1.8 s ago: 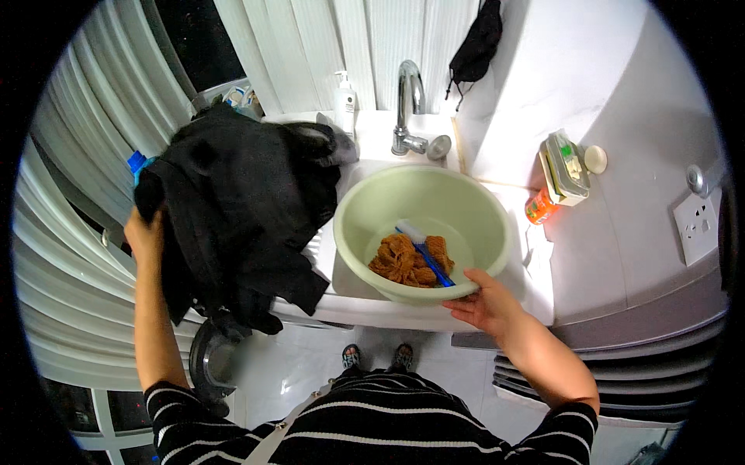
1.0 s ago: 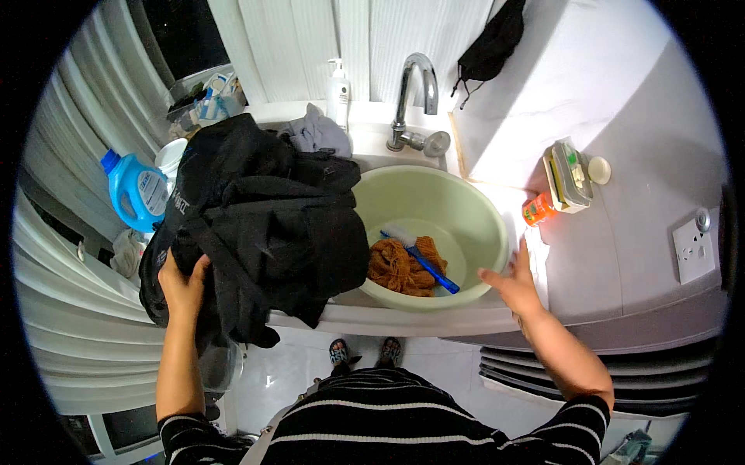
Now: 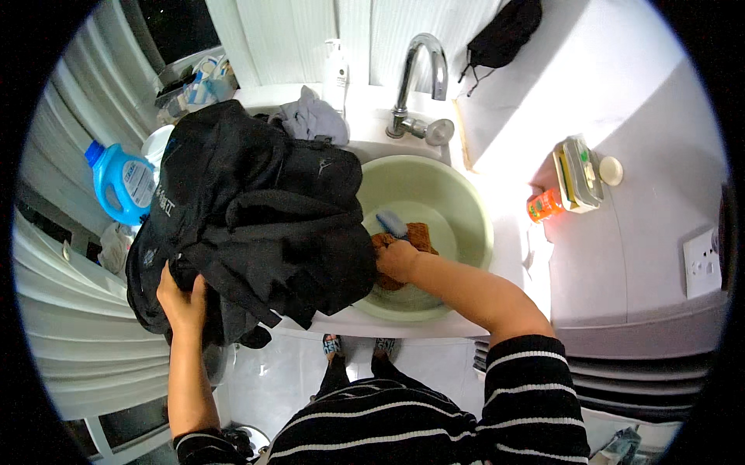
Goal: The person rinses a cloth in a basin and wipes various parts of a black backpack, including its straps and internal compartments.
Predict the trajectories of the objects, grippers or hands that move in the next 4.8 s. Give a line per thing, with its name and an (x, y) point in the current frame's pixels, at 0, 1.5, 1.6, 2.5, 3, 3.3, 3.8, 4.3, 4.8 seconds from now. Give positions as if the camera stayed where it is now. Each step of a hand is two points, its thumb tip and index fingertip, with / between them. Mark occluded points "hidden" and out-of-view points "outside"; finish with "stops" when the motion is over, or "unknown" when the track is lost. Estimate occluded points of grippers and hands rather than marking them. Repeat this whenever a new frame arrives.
brown cloth: (402, 253) (544, 297) stops
blue scrub brush: (396, 230) (396, 230) (396, 230) (380, 248) (431, 218) (453, 203) (487, 205) (558, 260) (560, 286)
right hand: (395, 271)/(378, 263) (415, 143)/(433, 133) (414, 127)/(428, 121) (372, 254)/(386, 250) (442, 223)/(448, 226) (459, 216)/(461, 215) (487, 226)/(490, 215) (561, 269)/(568, 261) (475, 252)/(477, 252)

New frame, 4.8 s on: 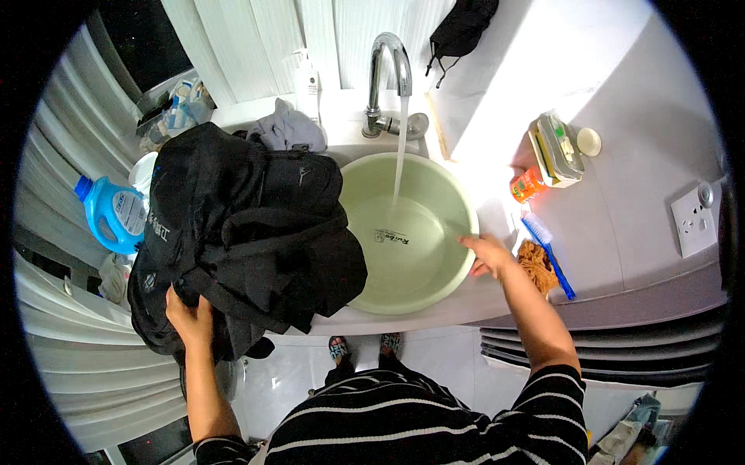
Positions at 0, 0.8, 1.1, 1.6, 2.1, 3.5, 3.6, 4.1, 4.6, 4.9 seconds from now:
light green plastic basin: (399, 232) (409, 215) (433, 229) (450, 219) (461, 214) (526, 140) (489, 124) (111, 98) (138, 138) (122, 111)
black backpack with white label: (282, 230) (243, 186) (245, 198) (264, 207) stops
black backpack with white Chinese lettering: (172, 230) (159, 215) (160, 210) (177, 209) stops
left hand: (198, 291)/(180, 277) (184, 227)/(167, 226) (196, 225)/(164, 214) (382, 316)/(382, 277) (388, 293)/(379, 259) (343, 149)/(264, 49) (292, 133)/(241, 55) (103, 199)/(107, 195) (107, 246)/(121, 244) (93, 187)/(109, 183)
right hand: (462, 238)/(465, 238) (475, 272)/(468, 267) (514, 264)/(507, 262) (512, 178)/(522, 173) (510, 174)/(510, 156) (668, 275)/(701, 218) (675, 241)/(702, 181) (405, 68)/outside (404, 154)/(433, 121) (433, 116)/(420, 125)

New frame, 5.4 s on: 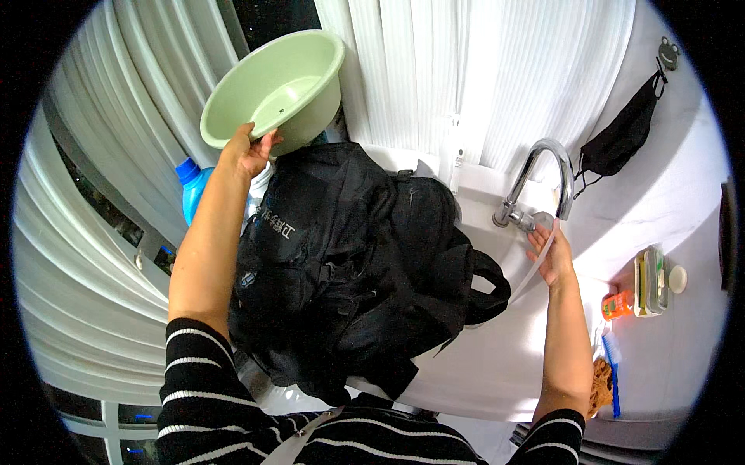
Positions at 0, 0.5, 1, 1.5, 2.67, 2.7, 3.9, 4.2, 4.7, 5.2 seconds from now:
black backpack with white label: (402, 267) (402, 267) (402, 267) (410, 263) (403, 229) (411, 223) (626, 311) (561, 252) (460, 174) (393, 186)
left hand: (249, 120)/(268, 128) (261, 104)/(270, 114) (353, 169)/(343, 155) (412, 347)/(414, 289) (296, 214)/(298, 185) (300, 213)/(306, 186) (425, 262)/(467, 262) (362, 235)/(382, 234) (208, 194)/(207, 173) (181, 148)/(174, 128)
right hand: (558, 219)/(536, 226) (585, 260)/(558, 264) (545, 277)/(538, 276) (447, 278)/(453, 256) (459, 145)/(474, 117) (475, 138)/(486, 111) unknown

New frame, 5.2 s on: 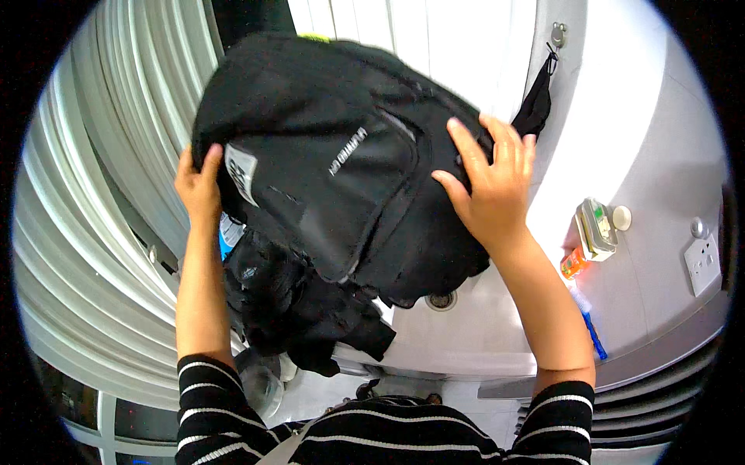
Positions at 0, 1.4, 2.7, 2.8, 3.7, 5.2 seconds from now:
black backpack with white label: (349, 169) (345, 235) (379, 233) (380, 239) (371, 231) (342, 223)
left hand: (215, 148)/(207, 136) (319, 204)/(278, 151) (402, 267)/(379, 168) (375, 221)/(368, 160) (299, 138)/(331, 108) (249, 116)/(287, 78)
right hand: (450, 173)/(458, 127) (316, 163)/(306, 150) (459, 181)/(423, 171) (435, 172)/(403, 163) (374, 255)/(367, 244) (340, 185)/(312, 189)

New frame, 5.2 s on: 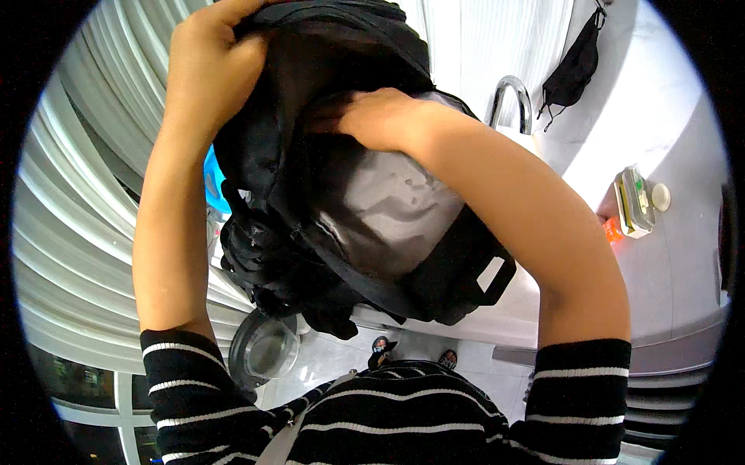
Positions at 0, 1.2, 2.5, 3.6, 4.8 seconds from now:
black backpack with white label: (367, 169) (340, 165) (344, 161) (367, 180) (376, 168)
left hand: (248, 44)/outside (292, 126)/(280, 77) (276, 85)/(280, 80) (327, 114)/(330, 112) (338, 84)/(340, 82)
right hand: (363, 125)/(330, 131) (334, 91)/(307, 78) (377, 188)/(379, 182) (468, 160)/(464, 158) (399, 202)/(384, 197)

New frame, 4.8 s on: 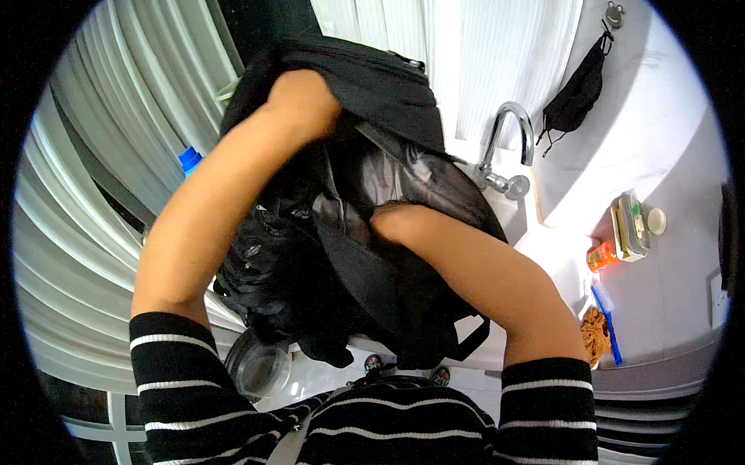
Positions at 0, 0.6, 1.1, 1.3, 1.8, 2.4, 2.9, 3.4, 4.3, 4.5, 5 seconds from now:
black backpack with white label: (372, 198) (383, 210) (391, 231) (375, 264) (385, 228) (443, 224) (508, 301) (487, 355) stops
black backpack with white Chinese lettering: (262, 262) (262, 262) (262, 262) (262, 262) (265, 232) (240, 184) (325, 239) (331, 266) (313, 233) (355, 252) (352, 253)
left hand: (335, 110)/(338, 108) (440, 103)/(405, 80) (450, 171)/(422, 140) (437, 228)/(451, 208) (257, 304)/(260, 273) (176, 139)/(180, 123) (353, 149)/(335, 141) (368, 134)/(359, 108) (255, 84)/(257, 61) (356, 258)/(356, 241) (340, 248)/(322, 207)
right hand: (394, 231)/(378, 224) (369, 176)/(376, 183) (387, 226)/(391, 230) (428, 214)/(408, 199) (480, 217)/(474, 209) (592, 245)/(581, 225) (576, 307)/(580, 307) (413, 331)/(374, 288) (467, 283)/(456, 271) (465, 271)/(456, 263) (463, 304)/(453, 291)

